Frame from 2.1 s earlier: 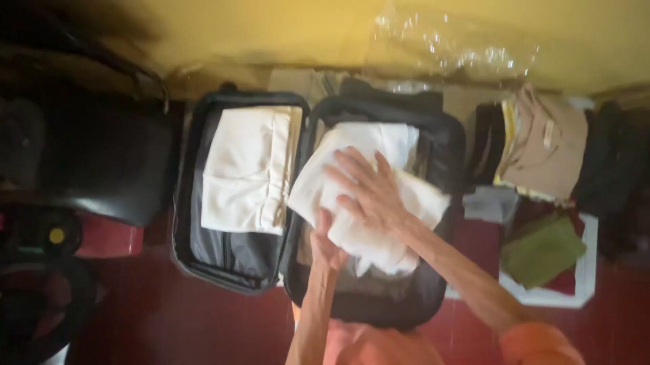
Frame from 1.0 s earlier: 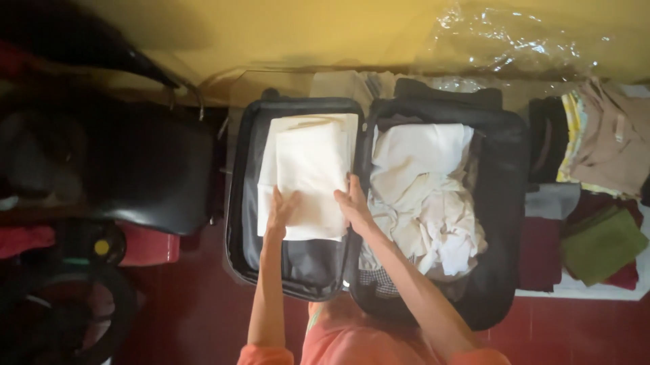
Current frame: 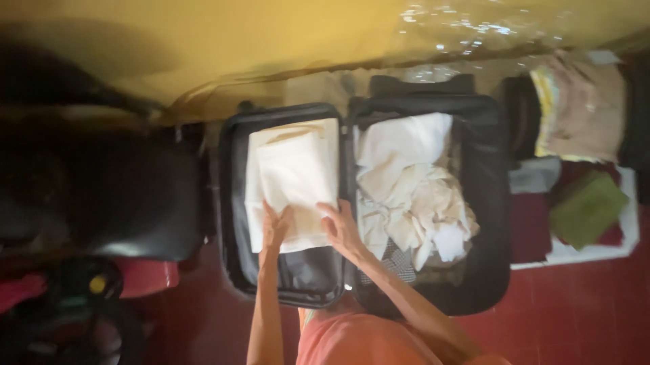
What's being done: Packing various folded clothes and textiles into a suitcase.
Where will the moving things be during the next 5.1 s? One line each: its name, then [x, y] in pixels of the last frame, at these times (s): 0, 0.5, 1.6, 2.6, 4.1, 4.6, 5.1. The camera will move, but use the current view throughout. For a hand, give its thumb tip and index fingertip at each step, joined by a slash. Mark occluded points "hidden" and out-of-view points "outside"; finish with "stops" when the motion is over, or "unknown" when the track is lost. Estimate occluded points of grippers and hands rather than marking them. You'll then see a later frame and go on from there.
left hand: [289, 208]/[266, 201] [289, 208]/[261, 195] [265, 213]/[230, 215] [243, 215]/[232, 211] [229, 212]/[222, 213] [231, 211]/[224, 209] [231, 218]/[224, 216]
right hand: [326, 219]/[322, 199] [323, 226]/[323, 207] [320, 241]/[311, 225] [318, 236]/[308, 219] [230, 204]/[237, 207] [292, 208]/[298, 209] [287, 217]/[288, 214]

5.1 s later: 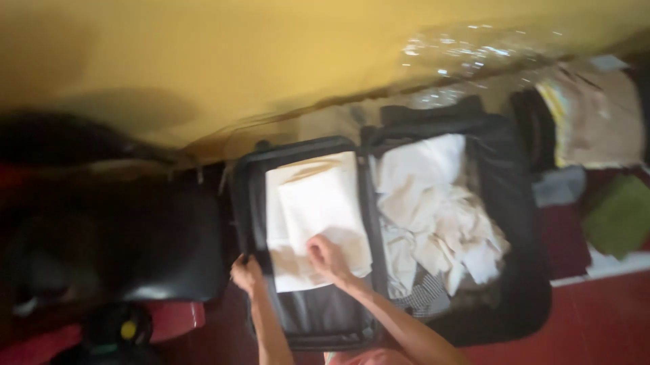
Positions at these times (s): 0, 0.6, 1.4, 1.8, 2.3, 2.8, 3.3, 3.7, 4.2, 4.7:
long white cloth: [420, 165] [420, 165] [420, 165] [420, 165] [420, 165] [420, 165] [419, 181] [420, 182] [420, 185] [411, 189]
crumpled white garment: [467, 238] [467, 238] [467, 238] [467, 238] [463, 243] [452, 259] stops
left hand: [250, 254]/[243, 253] [255, 254]/[251, 252] [383, 282]/[378, 255] [400, 282]/[404, 259] [403, 267]/[405, 250] [420, 260]/[413, 245] [398, 247]/[398, 232] [392, 212]/[390, 210] [389, 212]/[393, 207] [394, 214]/[380, 213]
right hand: [307, 250]/[308, 246] [307, 249]/[305, 247] [384, 287]/[372, 253] [405, 267]/[392, 241] [471, 232]/[477, 220] [432, 253]/[420, 238] [391, 220]/[395, 214] [408, 233]/[400, 219] [415, 228]/[409, 227] [424, 176]/[420, 169]

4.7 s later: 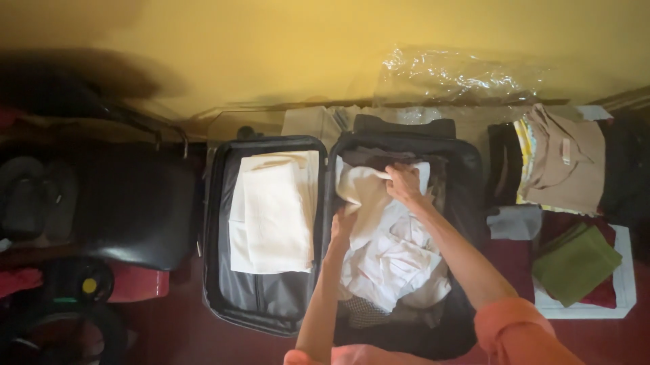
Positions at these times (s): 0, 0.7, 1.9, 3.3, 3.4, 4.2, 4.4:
long white cloth: [376, 191] outside outside [419, 306] [422, 312] [414, 316] [417, 319]
left hand: [356, 212]/[345, 209] [374, 266]/[385, 257] [325, 292]/[328, 283] [341, 230]/[342, 223] [347, 243]/[351, 234] [355, 307]/[360, 303] [343, 274]/[345, 266]
right hand: [390, 181]/[388, 173] [412, 269]/[383, 214] [494, 270]/[505, 261] [459, 221]/[460, 213] [461, 228]/[463, 221] [448, 290]/[445, 286] [455, 265]/[452, 258]

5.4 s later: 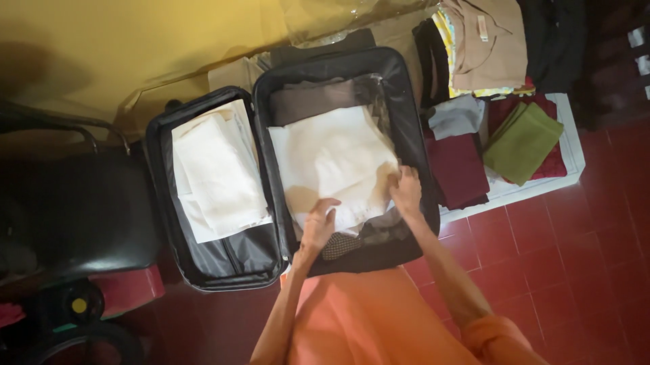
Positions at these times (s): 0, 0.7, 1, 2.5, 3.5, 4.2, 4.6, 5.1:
long white cloth: [335, 164] [337, 167] [341, 166] [339, 160] [325, 171] [333, 161] [292, 195] [289, 174]
left hand: [333, 210]/[337, 202] [330, 214]/[312, 194] [309, 213]/[305, 222] [321, 195]/[325, 189] [301, 182]/[338, 170] [212, 169]/[208, 162] [25, 223]/[37, 210] [145, 154]/[150, 149]
right hand: [391, 175]/[399, 167] [396, 158]/[400, 157] [341, 216]/[332, 197] [376, 192]/[355, 191] [322, 187]/[331, 166] [455, 134]/[461, 129] [571, 91]/[551, 105] [427, 90]/[426, 96]

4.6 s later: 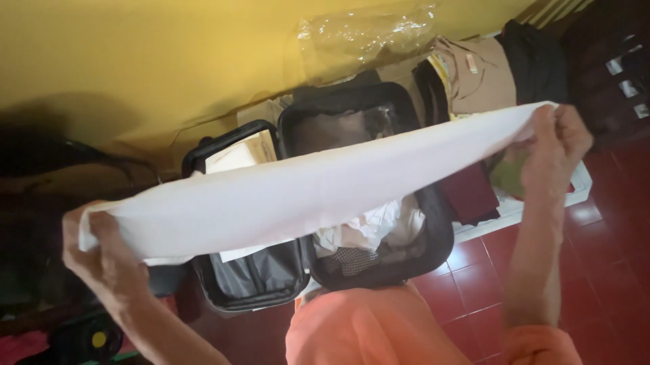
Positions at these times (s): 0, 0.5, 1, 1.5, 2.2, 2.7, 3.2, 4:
long white cloth: [320, 193] [308, 192] [327, 210] [323, 222] [322, 225] [333, 222] [398, 131] [357, 189]
left hand: [100, 216]/[109, 208] [184, 174]/[188, 171] [207, 244]/[214, 240] [311, 233]/[311, 219] [325, 197]/[325, 199] [316, 210]/[311, 205] [333, 124]/[339, 112] [368, 270]/[378, 252]
right hand: [545, 105]/[531, 117] [428, 118]/[427, 124] [440, 178]/[439, 181] [408, 197]/[399, 187] [375, 182]/[378, 181] [404, 184]/[404, 177] [544, 154]/[550, 147] [376, 273]/[375, 273]

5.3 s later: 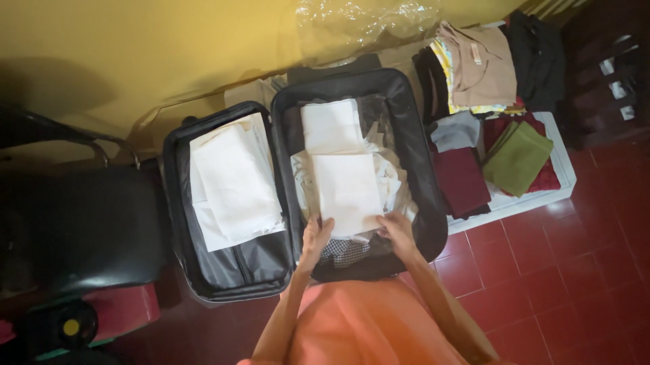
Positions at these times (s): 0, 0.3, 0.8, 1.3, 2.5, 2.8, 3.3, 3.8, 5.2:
long white cloth: [342, 174] [339, 177] [344, 172] [343, 171] [346, 188] [347, 188] [343, 188] [333, 192] [227, 182]
left hand: [330, 218]/[322, 213] [327, 184]/[319, 182] [327, 173]/[311, 168] [329, 177]/[322, 174] [322, 171]/[310, 161] [322, 168]/[310, 163] [324, 171]/[311, 164] [308, 186]/[301, 179] [219, 180]/[207, 163]
right hand: [379, 217]/[380, 215] [378, 199]/[382, 195] [349, 123]/[357, 111] [341, 122]/[346, 120] [354, 161]/[355, 152] [354, 157]/[357, 152] [353, 168]/[355, 158] [348, 207]/[342, 188] [270, 181]/[272, 169]

